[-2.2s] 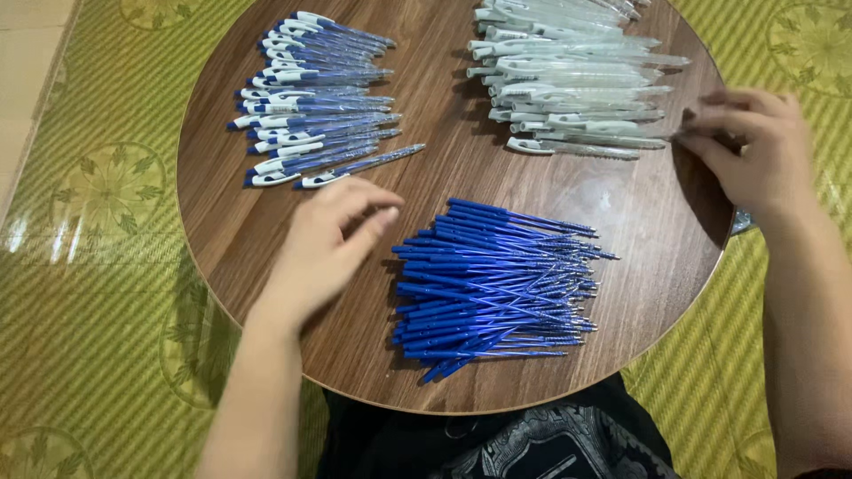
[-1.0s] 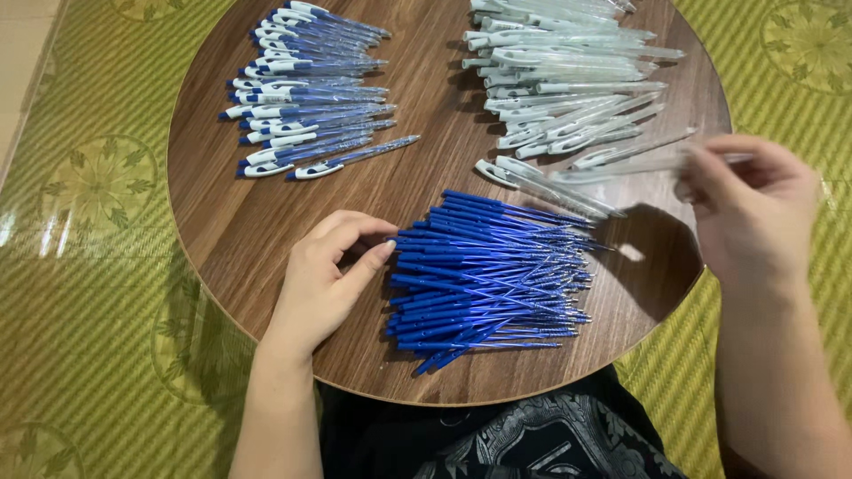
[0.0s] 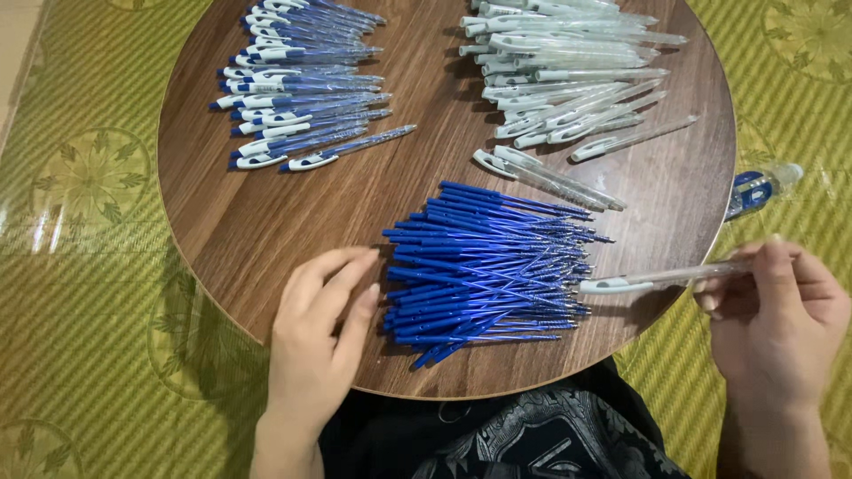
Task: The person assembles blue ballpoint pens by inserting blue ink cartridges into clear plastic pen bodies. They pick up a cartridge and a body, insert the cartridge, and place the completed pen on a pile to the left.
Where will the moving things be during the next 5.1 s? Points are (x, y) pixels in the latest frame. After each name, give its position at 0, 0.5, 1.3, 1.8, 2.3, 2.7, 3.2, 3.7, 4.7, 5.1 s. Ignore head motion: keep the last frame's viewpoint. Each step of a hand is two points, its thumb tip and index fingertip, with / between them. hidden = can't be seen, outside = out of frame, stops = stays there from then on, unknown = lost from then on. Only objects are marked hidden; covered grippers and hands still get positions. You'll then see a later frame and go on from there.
clear pen body with white clip: (666, 277) (638, 273) (621, 252) (576, 258) (497, 235) (503, 230) (509, 236) (514, 257) hidden hidden
blue ink cartridge: hidden hidden (450, 265) (569, 259) (493, 235) (498, 231) (504, 238) (510, 257) hidden hidden
clear pen body with white clip: (539, 180) (539, 180) (539, 180) (539, 180) (539, 180) (539, 180) (539, 180) (539, 180) (594, 153) (701, 268)
left hand: (370, 290)/(374, 255) (394, 300)/(395, 251) (354, 274)/(351, 265) (481, 281)/(477, 275) (392, 214)/(406, 226) (399, 227)/(400, 231) (405, 261)/(401, 245) (400, 246)/(403, 263) (269, 182)/(264, 161) (385, 273)/(391, 251)
right hand: (768, 242)/(738, 261) (736, 241)/(709, 258) (728, 230)/(699, 237) (686, 231)/(648, 238) (591, 260)/(591, 234) (602, 248)/(614, 234) (614, 223)/(610, 219) (614, 280)/(636, 253) (681, 166)/(677, 158) (802, 235)/(793, 244)

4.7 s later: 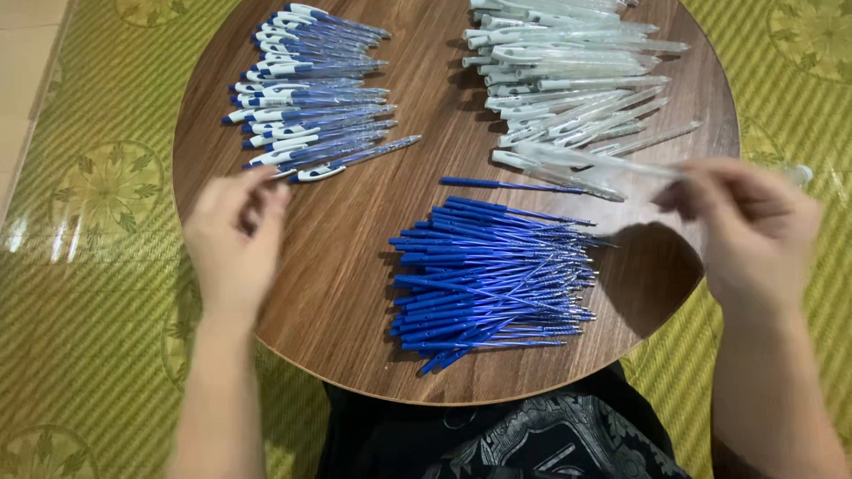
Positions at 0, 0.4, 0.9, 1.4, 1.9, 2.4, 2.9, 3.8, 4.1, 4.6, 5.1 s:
clear pen body with white clip: (596, 161) (707, 274) (663, 295) (648, 295) (627, 232) (567, 222) (535, 273) hidden hidden hidden hidden
blue ink cartridge: hidden (483, 294) (487, 297) (485, 296) (457, 258) (474, 236) (526, 274) hidden hidden hidden hidden
clear pen body with white clip: (558, 176) (558, 176) (558, 176) (558, 176) (558, 176) (558, 176) (558, 176) (558, 176) (558, 176) (573, 175) (628, 168)
assembled blue pen with white clip: (357, 157) (357, 157) (357, 157) (357, 157) (357, 157) (357, 157) (357, 157) (364, 158) (337, 151) (331, 143) (329, 144)
left hand: (280, 191)/(275, 172) (392, 279)/(397, 258) (395, 282)/(400, 265) (401, 290)/(404, 281) (376, 261)/(368, 257) (377, 241)/(380, 242) (430, 289)/(435, 284) (358, 154)/(299, 92) (336, 152)/(307, 93) (341, 148)/(314, 72) (453, 186)/(461, 173)
right hand: (683, 173)/(679, 165) (808, 241)/(799, 250) (760, 259)/(748, 277) (737, 259)/(727, 274) (752, 194)/(719, 218) (675, 220)/(673, 209) (642, 236)/(628, 311) (641, 238)/(630, 232) (654, 238)/(644, 231) (609, 207)/(608, 174) (698, 185)/(704, 169)

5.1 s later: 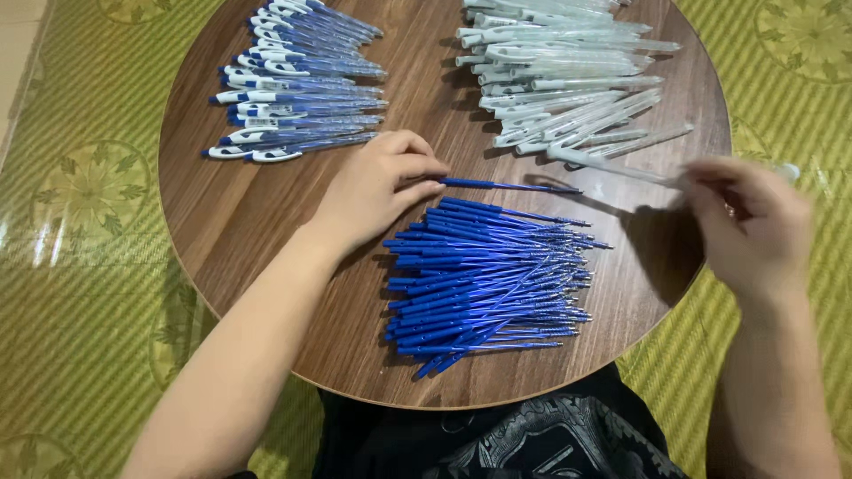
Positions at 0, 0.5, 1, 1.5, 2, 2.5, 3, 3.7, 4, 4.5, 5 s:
clear pen body with white clip: (616, 169) (647, 193) (522, 167) (465, 165) (473, 159) (461, 156) (286, 91) hidden hidden hidden hidden
blue ink cartridge: (510, 185) (513, 185) (517, 166) (461, 165) (469, 158) (457, 155) (283, 90) hidden hidden hidden hidden
clear pen body with white clip: (634, 145) (634, 145) (634, 145) (634, 145) (634, 145) (634, 145) (634, 145) (645, 189) (667, 229) (643, 228) (531, 180)
blue ink cartridge: hidden hidden hidden hidden hidden hidden hidden (515, 212) (515, 212) (512, 212) (498, 187)
left hand: (442, 187)/(449, 174) (440, 186)/(442, 183) (441, 165)/(439, 168) (384, 136)/(384, 154) (385, 131)/(385, 148) (373, 122)/(391, 155) (193, 78)/(205, 104) (387, 138)/(386, 133) (450, 186)/(454, 184) stops
right hand: (685, 183)/(691, 167) (717, 195)/(719, 197) (601, 156)/(593, 162) (533, 191)/(537, 171) (565, 135)/(545, 202) (524, 167)/(523, 150) (627, 138)/(624, 117) (656, 194)/(646, 186) (676, 234)/(669, 222) (654, 235)/(637, 227) (534, 185)/(519, 176)

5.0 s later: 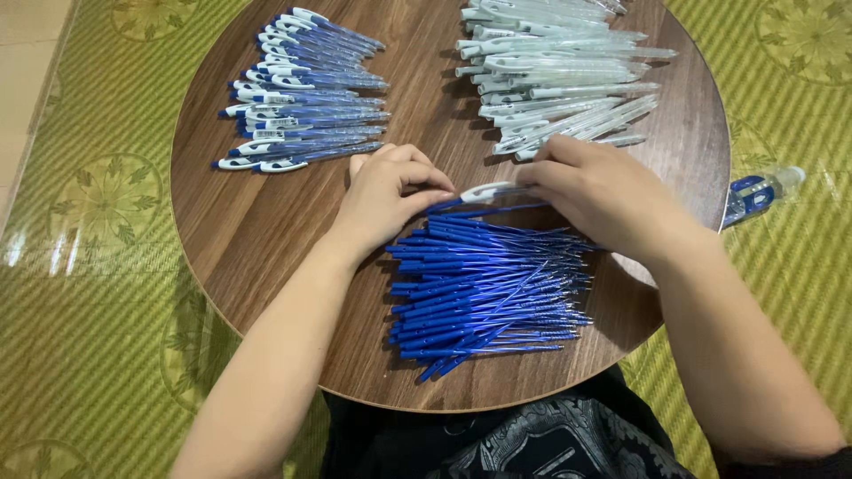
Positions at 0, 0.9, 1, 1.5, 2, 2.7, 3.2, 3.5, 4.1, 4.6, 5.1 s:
clear pen body with white clip: (530, 186) (526, 160) (525, 164) (488, 173) (302, 126) hidden hidden hidden hidden hidden hidden
blue ink cartridge: (499, 193) (476, 160) (471, 162) (482, 174) (300, 126) hidden hidden hidden hidden hidden hidden
clear pen body with white clip: (589, 145) (589, 145) (589, 145) (589, 145) (611, 143) (642, 184) (651, 196) (639, 194) (636, 189) (645, 190) (619, 190)
left hand: (452, 194)/(454, 195) (401, 151)/(402, 141) (393, 148)/(394, 137) (421, 160)/(419, 152) (228, 131)/(228, 138) (268, 177)/(259, 172) (334, 194)/(333, 195) (423, 216)/(433, 208) (428, 221)/(438, 211) (430, 209)/(433, 203) (429, 206)/(425, 207)
right hand: (534, 191)/(519, 182) (530, 168)/(514, 155) (526, 172)/(511, 158) (499, 186)/(482, 168) (613, 152)/(606, 131) (638, 186)/(634, 174) (658, 200)/(647, 189) (647, 197)/(629, 188) (648, 191)/(630, 180) (654, 197)/(641, 184) (630, 197)/(612, 187)

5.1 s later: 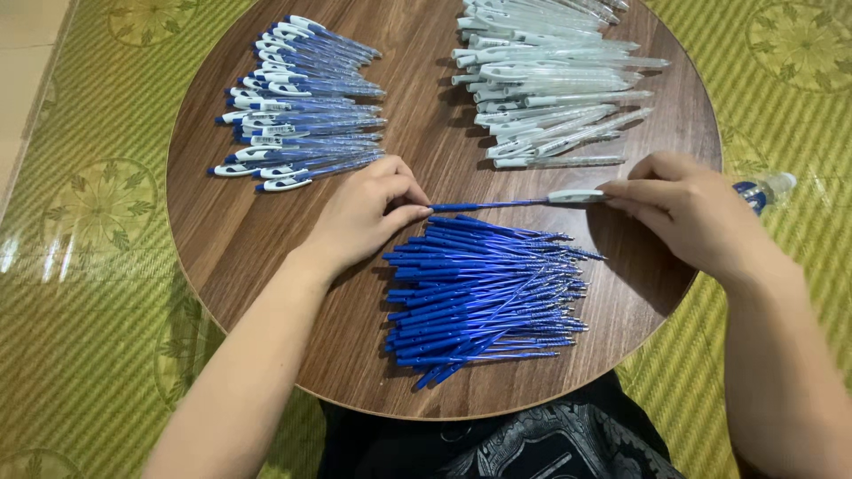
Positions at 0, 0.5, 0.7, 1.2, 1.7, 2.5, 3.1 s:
clear pen body with white clip: (615, 196) (520, 193) (484, 180) (301, 111) hidden hidden hidden
blue ink cartridge: (499, 204) (515, 193) (480, 180) (299, 111) hidden hidden hidden
clear pen body with white clip: hidden hidden hidden (560, 147) (591, 157) (647, 219) (577, 214)
blue ink cartridge: hidden hidden hidden hidden hidden (500, 204) (523, 209)
left hand: (427, 211)/(424, 212) (447, 168)/(439, 190) (410, 152)/(417, 161) (224, 113)/(230, 124) (396, 183)/(401, 183) (429, 196)/(423, 197) (454, 207)/(450, 208)
right hand: (626, 203)/(608, 193) (521, 201)/(516, 182) (497, 197)/(499, 169) (581, 171)/(573, 147) (582, 162)/(577, 152) (630, 222)/(616, 209) (559, 220)/(547, 197)

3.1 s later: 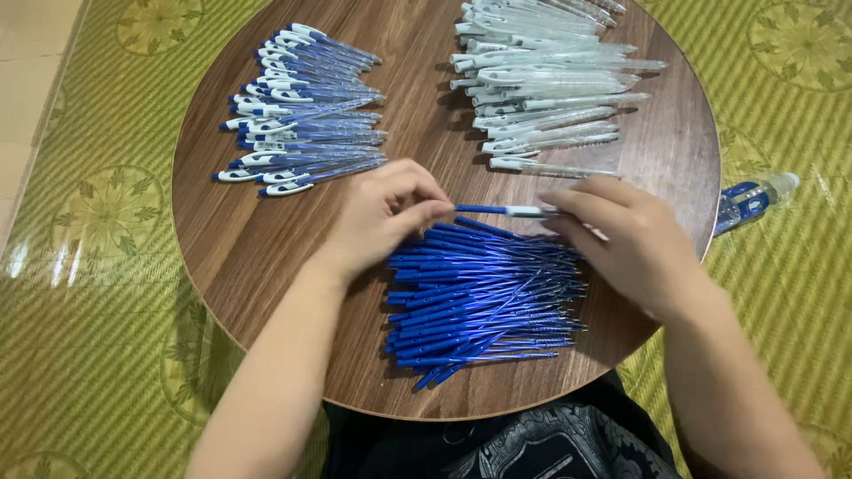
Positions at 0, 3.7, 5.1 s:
clear pen body with white clip: (572, 214) (358, 180) (359, 169)
blue ink cartridge: (519, 210) (355, 183) (355, 170)
clear pen body with white clip: (554, 168) (554, 168) (606, 167)
right hand: (555, 220)/(542, 198) (407, 146)/(372, 120) (616, 185)/(613, 170)

